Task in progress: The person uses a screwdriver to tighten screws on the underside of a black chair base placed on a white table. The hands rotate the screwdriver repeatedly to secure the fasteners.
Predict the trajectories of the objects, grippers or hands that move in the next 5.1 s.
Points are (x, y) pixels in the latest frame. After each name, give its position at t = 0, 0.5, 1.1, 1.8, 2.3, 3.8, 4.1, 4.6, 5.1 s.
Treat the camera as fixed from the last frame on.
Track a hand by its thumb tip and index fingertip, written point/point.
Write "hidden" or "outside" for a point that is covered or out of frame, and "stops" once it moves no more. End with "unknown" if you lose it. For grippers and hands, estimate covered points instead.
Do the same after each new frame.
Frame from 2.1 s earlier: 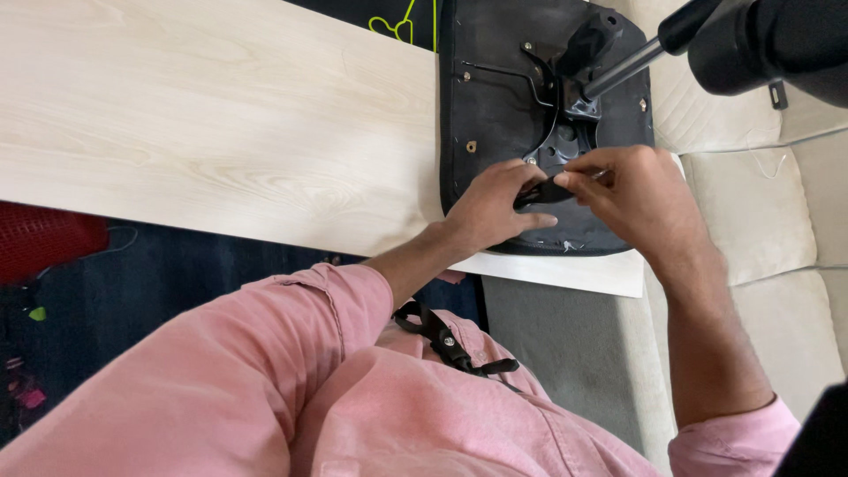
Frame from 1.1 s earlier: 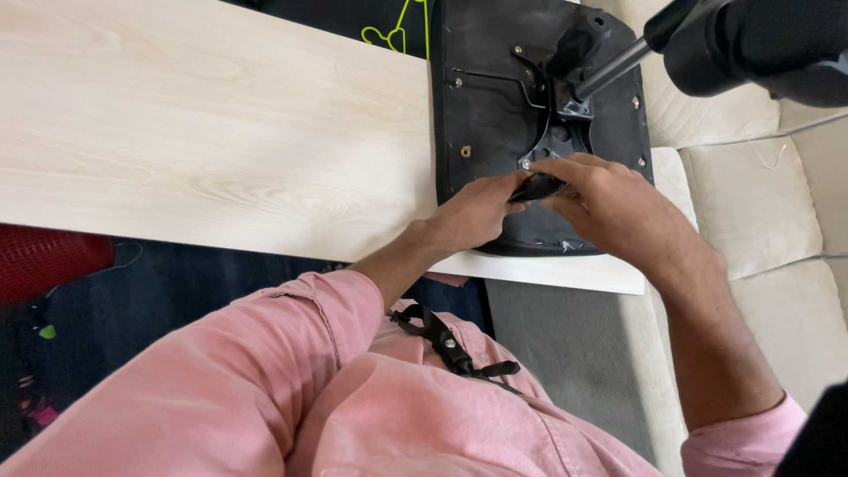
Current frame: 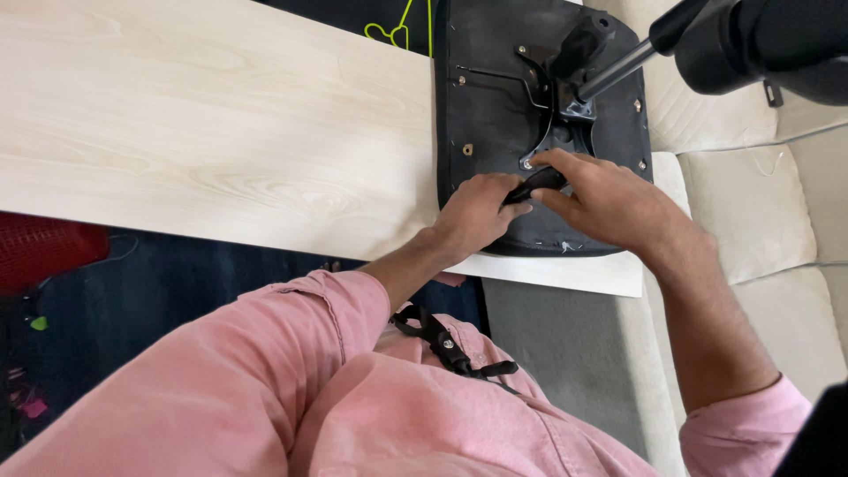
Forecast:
left hand: (534, 208)/(525, 197) (532, 211)/(530, 197) (491, 222)/(485, 219) (493, 219)/(484, 222) (536, 220)/(505, 195) (534, 207)/(534, 186) (535, 208)/(526, 197) (538, 216)/(530, 200) (540, 214)/(531, 199)
right hand: (535, 192)/(541, 158) (541, 200)/(543, 164) (533, 182)/(561, 191) (545, 191)/(547, 173) (547, 186)/(532, 165) (548, 196)/(544, 168) (548, 193)/(550, 159) (551, 203)/(547, 167) (570, 211)/(559, 176)

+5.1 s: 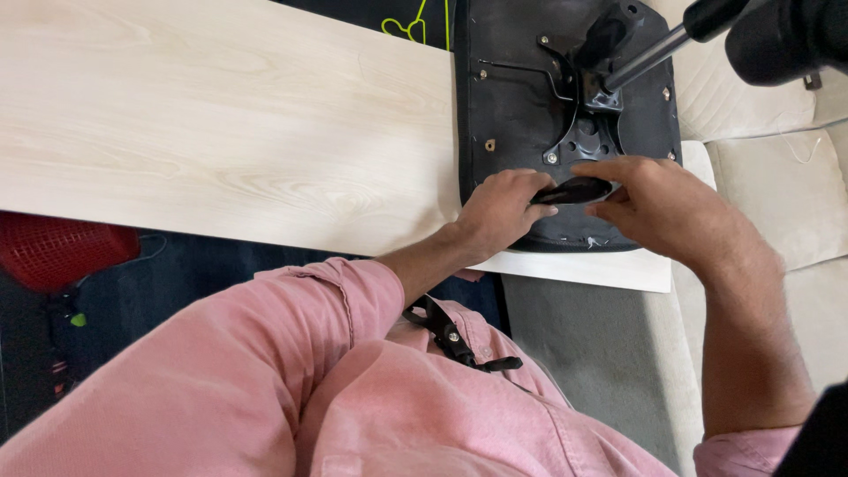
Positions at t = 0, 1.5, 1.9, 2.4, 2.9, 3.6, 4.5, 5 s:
black-handled screwdriver: (560, 195) (545, 186) (542, 189) (532, 187) (529, 187) (543, 184) (548, 183) (551, 185)
left hand: (559, 212)/(550, 196) (543, 209)/(541, 194) (544, 205)/(539, 195) (500, 211)/(493, 212) (515, 219)/(500, 207) (561, 212)/(528, 200) (557, 202)/(544, 186) (546, 207)/(544, 190)
right hand: (591, 208)/(579, 173) (553, 195)/(554, 157) (566, 172)/(568, 165) (556, 189)/(530, 165) (552, 187)/(535, 177) (561, 171)/(571, 169) (570, 178)/(582, 162) (574, 188)/(577, 163)

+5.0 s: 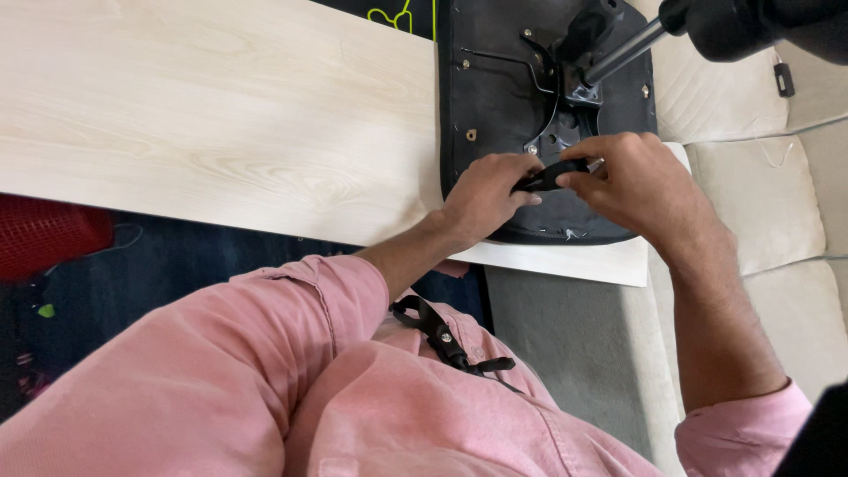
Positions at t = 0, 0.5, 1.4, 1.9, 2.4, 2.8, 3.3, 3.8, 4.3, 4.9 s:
left hand: (538, 201)/(536, 184) (541, 205)/(535, 170) (544, 206)/(550, 175) (557, 208)/(551, 173) (539, 202)/(548, 178) (542, 211)/(524, 180) (544, 200)/(538, 179) (542, 200)/(521, 178) stops
right hand: (567, 182)/(569, 157) (550, 174)/(569, 173) (552, 190)/(550, 164) (550, 176)/(582, 192) (575, 189)/(567, 168) (550, 193)/(568, 185) (552, 187)/(542, 157) (539, 183)/(546, 150) (552, 172)/(556, 158) (575, 179)/(543, 147)

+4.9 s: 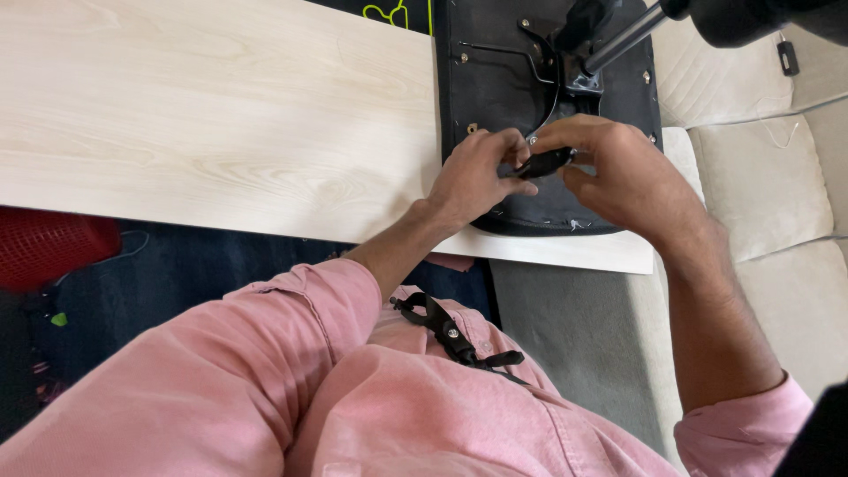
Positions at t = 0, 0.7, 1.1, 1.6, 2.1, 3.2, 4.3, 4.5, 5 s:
black-handled screwdriver: (538, 164) (530, 166) (536, 163) (535, 160) (534, 174) (538, 175) (518, 177) (516, 186) (521, 175)
left hand: (534, 195)/(519, 166) (541, 185)/(532, 161) (539, 182)/(538, 161) (530, 185)/(538, 145) (546, 196)/(539, 157) (529, 193)/(526, 183) (491, 205)/(482, 209) (493, 203)/(483, 208) (480, 206)/(482, 203)
right hand: (567, 169)/(534, 139) (556, 153)/(580, 160) (548, 140)/(565, 133) (553, 166)/(549, 135) (556, 160)/(580, 161) (559, 152)/(590, 174) (532, 182)/(530, 161) (523, 191)/(498, 177) (531, 179)/(520, 146)

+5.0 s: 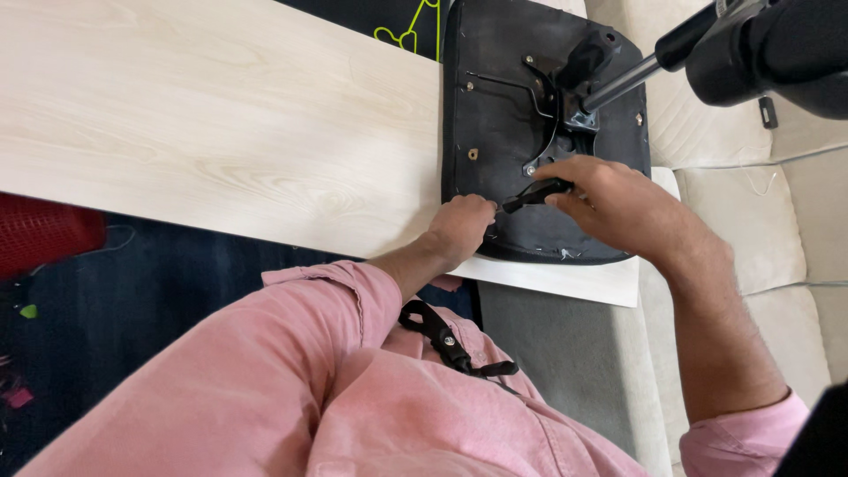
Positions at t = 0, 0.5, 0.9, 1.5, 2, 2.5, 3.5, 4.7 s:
left hand: (487, 223)/(488, 219) (502, 220)/(485, 222) (488, 222)/(486, 220) (495, 219)/(487, 218) stops
right hand: (545, 199)/(535, 168) (550, 168)/(581, 206) (550, 203)/(545, 172) (538, 181)/(569, 205) (548, 206)/(546, 175) (541, 175)/(583, 211) (552, 191)/(560, 182) (545, 198)/(530, 178)

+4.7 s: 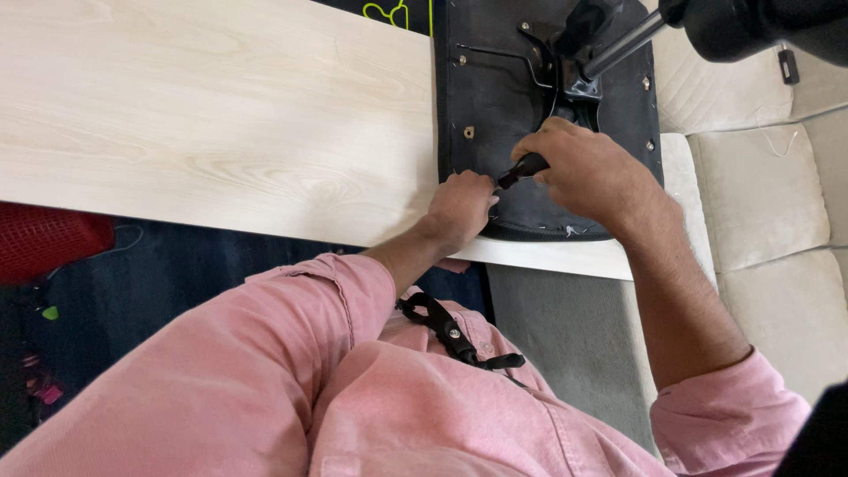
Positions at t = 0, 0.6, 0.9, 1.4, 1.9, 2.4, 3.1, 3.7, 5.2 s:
black-handled screwdriver: (519, 170) (532, 174) (523, 171) (527, 173) (528, 175) (532, 177) (539, 177) (534, 162) (543, 154)
left hand: (496, 201)/(484, 207) (495, 200)/(482, 203) (489, 201)/(486, 198) (489, 200)/(491, 197) (512, 192)/(496, 194) (529, 196)/(516, 188) (544, 199)/(534, 167) (534, 187)/(535, 161) (537, 180)/(537, 154)
right hand: (542, 179)/(526, 159) (569, 170)/(554, 152) (541, 141)/(561, 167) (556, 176)/(549, 147) (542, 139)/(584, 195) (556, 170)/(556, 153) (558, 160)/(564, 159) (544, 170)/(543, 135) (541, 161)/(554, 125)

